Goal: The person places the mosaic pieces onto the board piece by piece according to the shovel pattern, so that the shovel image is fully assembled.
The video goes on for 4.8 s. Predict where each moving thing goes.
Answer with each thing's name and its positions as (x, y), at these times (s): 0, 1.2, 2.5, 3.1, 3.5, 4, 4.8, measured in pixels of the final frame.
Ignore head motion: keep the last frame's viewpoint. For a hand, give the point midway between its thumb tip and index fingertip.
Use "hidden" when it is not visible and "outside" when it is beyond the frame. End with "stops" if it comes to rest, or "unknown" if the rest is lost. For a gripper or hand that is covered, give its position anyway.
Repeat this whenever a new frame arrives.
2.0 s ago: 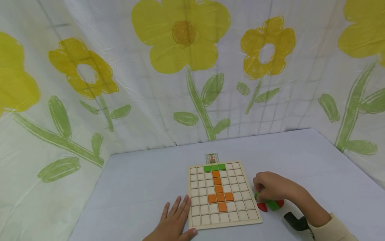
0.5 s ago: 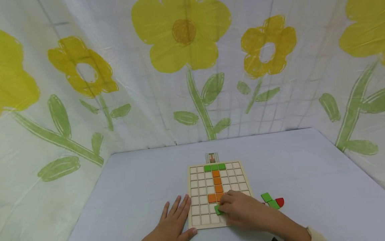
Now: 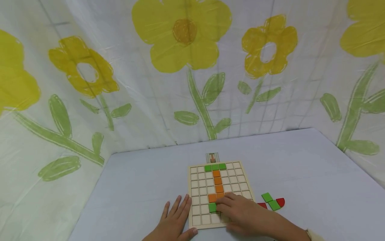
green square tile: (267, 197) (265, 198) (260, 191) (246, 200) (237, 204) (234, 206) (231, 206)
right hand: (217, 220) (262, 198) (256, 194) (242, 206) (234, 210) (231, 212) (230, 212)

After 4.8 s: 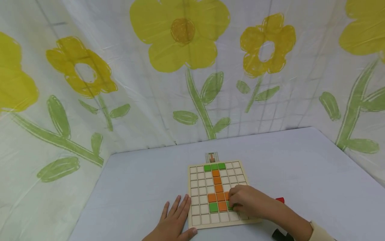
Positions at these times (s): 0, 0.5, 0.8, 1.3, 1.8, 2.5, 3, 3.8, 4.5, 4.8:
red quarter-circle tile: (263, 207) (263, 207) (263, 207) (263, 207) (259, 199) (258, 197) (257, 196) (260, 201) (255, 201) (247, 207)
right hand: (229, 211) (239, 214) (261, 197) (262, 202) (259, 202) (257, 200) (258, 199) (259, 204) (253, 204) (244, 211)

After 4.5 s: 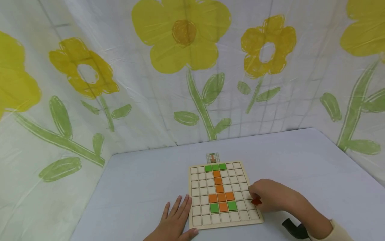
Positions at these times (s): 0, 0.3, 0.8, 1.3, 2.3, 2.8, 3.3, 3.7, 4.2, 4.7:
red quarter-circle tile: (256, 202) (248, 207) (232, 229) (232, 224) (234, 223) (222, 219) (220, 218) (215, 217) stops
right hand: (254, 205) (244, 211) (231, 228) (227, 229) (230, 228) (220, 222) (222, 232) outside (231, 233) unknown

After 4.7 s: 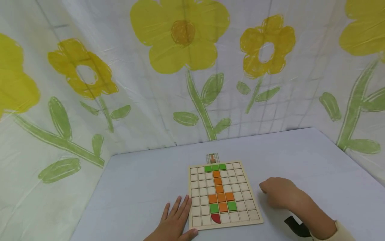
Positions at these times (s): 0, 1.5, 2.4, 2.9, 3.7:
green square tile: hidden (260, 197) (244, 210) (230, 217) (224, 218)

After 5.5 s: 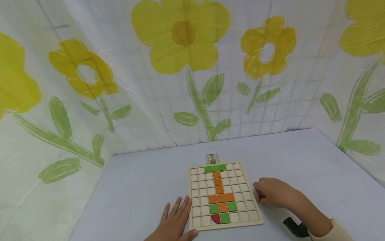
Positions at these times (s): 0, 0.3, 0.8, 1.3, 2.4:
red quarter-circle tile: (262, 197) (258, 198) (258, 197) (257, 200) (236, 216)
right hand: (257, 200) (255, 199) (255, 202) (254, 205) (233, 220)

